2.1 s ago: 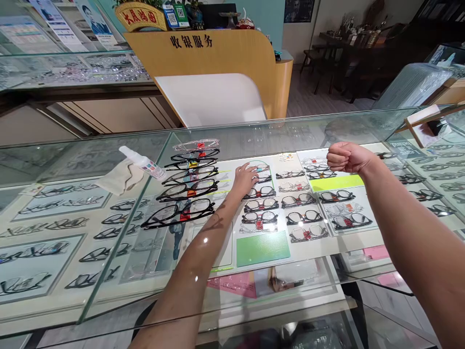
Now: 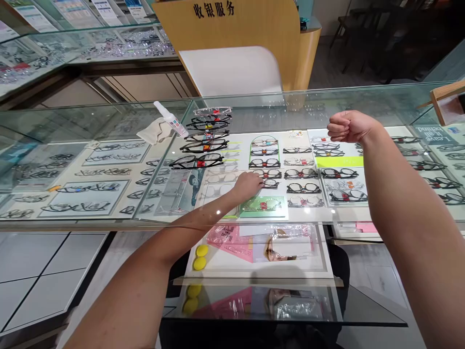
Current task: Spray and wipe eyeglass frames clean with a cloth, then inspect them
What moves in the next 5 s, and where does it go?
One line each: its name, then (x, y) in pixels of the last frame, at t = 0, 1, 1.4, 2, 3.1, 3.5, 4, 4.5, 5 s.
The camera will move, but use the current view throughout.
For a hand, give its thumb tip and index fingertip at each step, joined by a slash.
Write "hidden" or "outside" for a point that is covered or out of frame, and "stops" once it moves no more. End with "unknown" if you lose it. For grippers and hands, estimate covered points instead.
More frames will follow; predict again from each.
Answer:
black round eyeglasses: (197, 161) (197, 161) (206, 162) (198, 259) (221, 211) stops
left hand: (262, 184)/(260, 186) (202, 185)/(205, 185) (193, 164)/(197, 164) (195, 265)/(187, 275) (216, 214)/(217, 212) (214, 215)/(217, 213) (216, 215)/(217, 212) (204, 201)/(211, 202) (205, 158)/(208, 154)
right hand: (338, 131)/(348, 120) (330, 133)/(347, 124) (328, 136)/(344, 125) (333, 134)/(348, 124) (335, 134)/(348, 125) (334, 133)/(348, 125) stops

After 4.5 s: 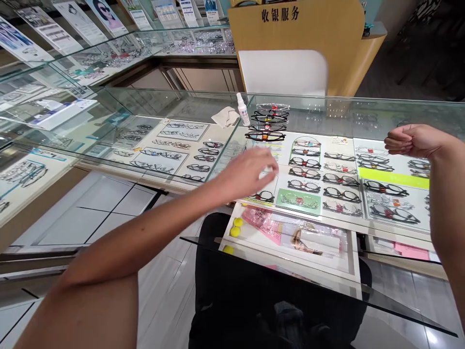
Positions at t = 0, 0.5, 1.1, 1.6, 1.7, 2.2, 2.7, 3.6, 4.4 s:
black eyeglasses with orange tag: (264, 137) (270, 137) (254, 210) (259, 212) (261, 202) (266, 180) stops
left hand: (275, 177)/(274, 181) (267, 146)/(267, 143) (241, 224)/(249, 213) (252, 229)/(252, 220) (258, 219)/(256, 209) (271, 195)/(264, 186) (263, 239)/(257, 231) (190, 134)/(179, 130) unknown
right hand: (390, 145)/(410, 139) (391, 147)/(409, 139) (373, 144)/(386, 141) (352, 150)/(366, 147) (345, 150)/(364, 148) (343, 150)/(360, 147) (341, 151)/(359, 148) unknown

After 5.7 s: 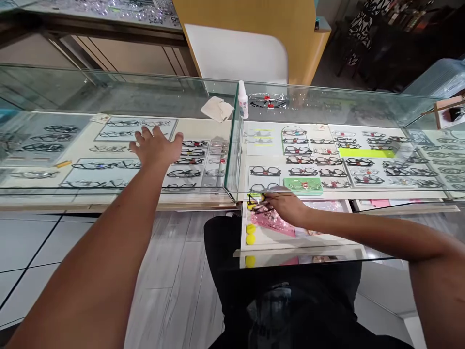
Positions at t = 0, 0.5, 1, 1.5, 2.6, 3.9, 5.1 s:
two dark eyeglass frames with yellow tag: (260, 202) (258, 151) (259, 155) stops
black eyeglasses with red tag: (269, 104) (269, 104) (269, 104) (269, 104) (269, 104) (278, 98) (267, 144)
clear eyeglasses with red tag: (268, 97) (268, 97) (268, 97) (268, 97) (268, 97) (274, 85) hidden
right hand: (273, 203)/(264, 202) (265, 156)/(263, 157) (266, 159)/(264, 160) (264, 154)/(264, 155) (269, 203)/(276, 212) (285, 98)/(277, 91) (272, 152)/(266, 146)

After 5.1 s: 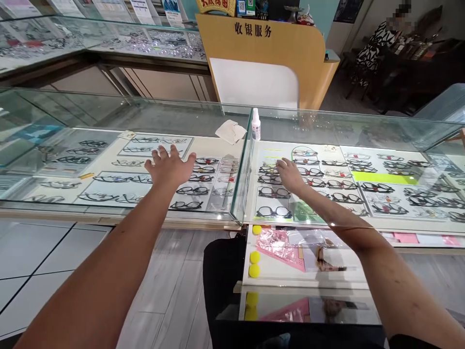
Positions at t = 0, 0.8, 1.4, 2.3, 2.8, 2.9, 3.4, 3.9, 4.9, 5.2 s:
white drawer with pink packets: (309, 256) (309, 256) (309, 256) (309, 256) (309, 256) (309, 256) (309, 256) (310, 244) (317, 241) (317, 241)
hinged glass display door: (323, 307) (323, 307) (323, 307) (323, 307) (323, 307) (323, 307) (342, 307) (357, 258) (358, 213) (356, 210)
right hand: (283, 173)/(276, 166) (278, 161)/(274, 156) (274, 160)/(274, 153) (248, 226)/(257, 224) (314, 270)/(327, 281) (323, 277)/(345, 292) (369, 277)/(370, 257) (348, 232)/(353, 210) (343, 207)/(340, 194) (345, 208)/(338, 199)

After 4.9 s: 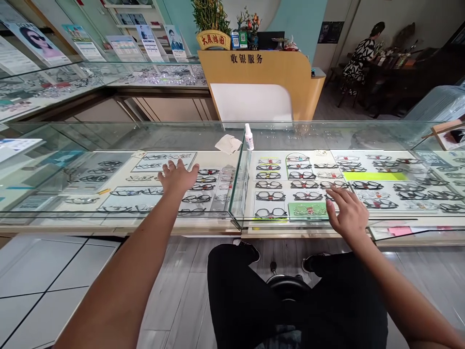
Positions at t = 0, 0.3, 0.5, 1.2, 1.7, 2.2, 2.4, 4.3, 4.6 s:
hinged glass display door: (341, 206) (340, 203) (340, 203) (329, 216) stops
left hand: (197, 163)/(178, 160) (197, 163)/(178, 160) (197, 163)/(178, 160) (199, 164)/(178, 159) (200, 164)/(178, 160) (200, 163)/(178, 160) (200, 163)/(178, 160) (155, 177)/(144, 169) (156, 178)/(144, 169)
right hand: (327, 201)/(325, 190) (330, 202)/(324, 195) (331, 202)/(325, 198) (316, 214)/(323, 187) (317, 211)/(323, 189) (319, 211)/(323, 189) (320, 209)/(324, 187) (199, 263)/(206, 259) (191, 252)/(199, 246)

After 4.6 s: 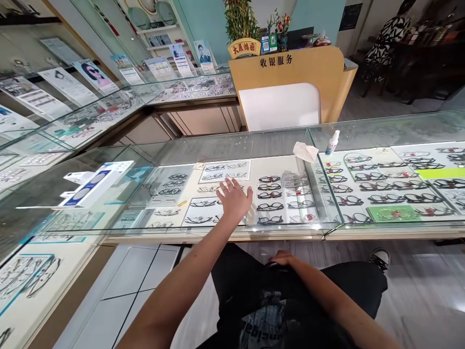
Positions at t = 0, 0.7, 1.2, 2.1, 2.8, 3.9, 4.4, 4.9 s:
white drawer with small tags: (254, 236) (254, 236) (260, 233) (262, 240) (258, 238) (257, 245) (259, 260) (260, 280)
hinged glass display door: (203, 230) (203, 230) (203, 230) (217, 240) (220, 246) (222, 253) (219, 282) (232, 307)
transparent pink eyeglasses: (301, 217) (301, 217) (301, 217) (301, 217) (301, 217) (301, 217) (301, 217) (293, 246)
left hand: (249, 187)/(232, 180) (250, 188)/(237, 179) (252, 205)/(255, 196) (241, 253)/(243, 249) (245, 254)/(253, 252) (245, 263)/(256, 261) (242, 309)/(255, 286) (289, 242)/(287, 243)
right hand: (269, 254)/(272, 248) (270, 243)/(272, 246) (300, 237)/(302, 238) (315, 297)/(303, 288) (321, 202)/(325, 186) (321, 201)/(327, 187) (324, 198)/(334, 182) (344, 182)/(358, 171)

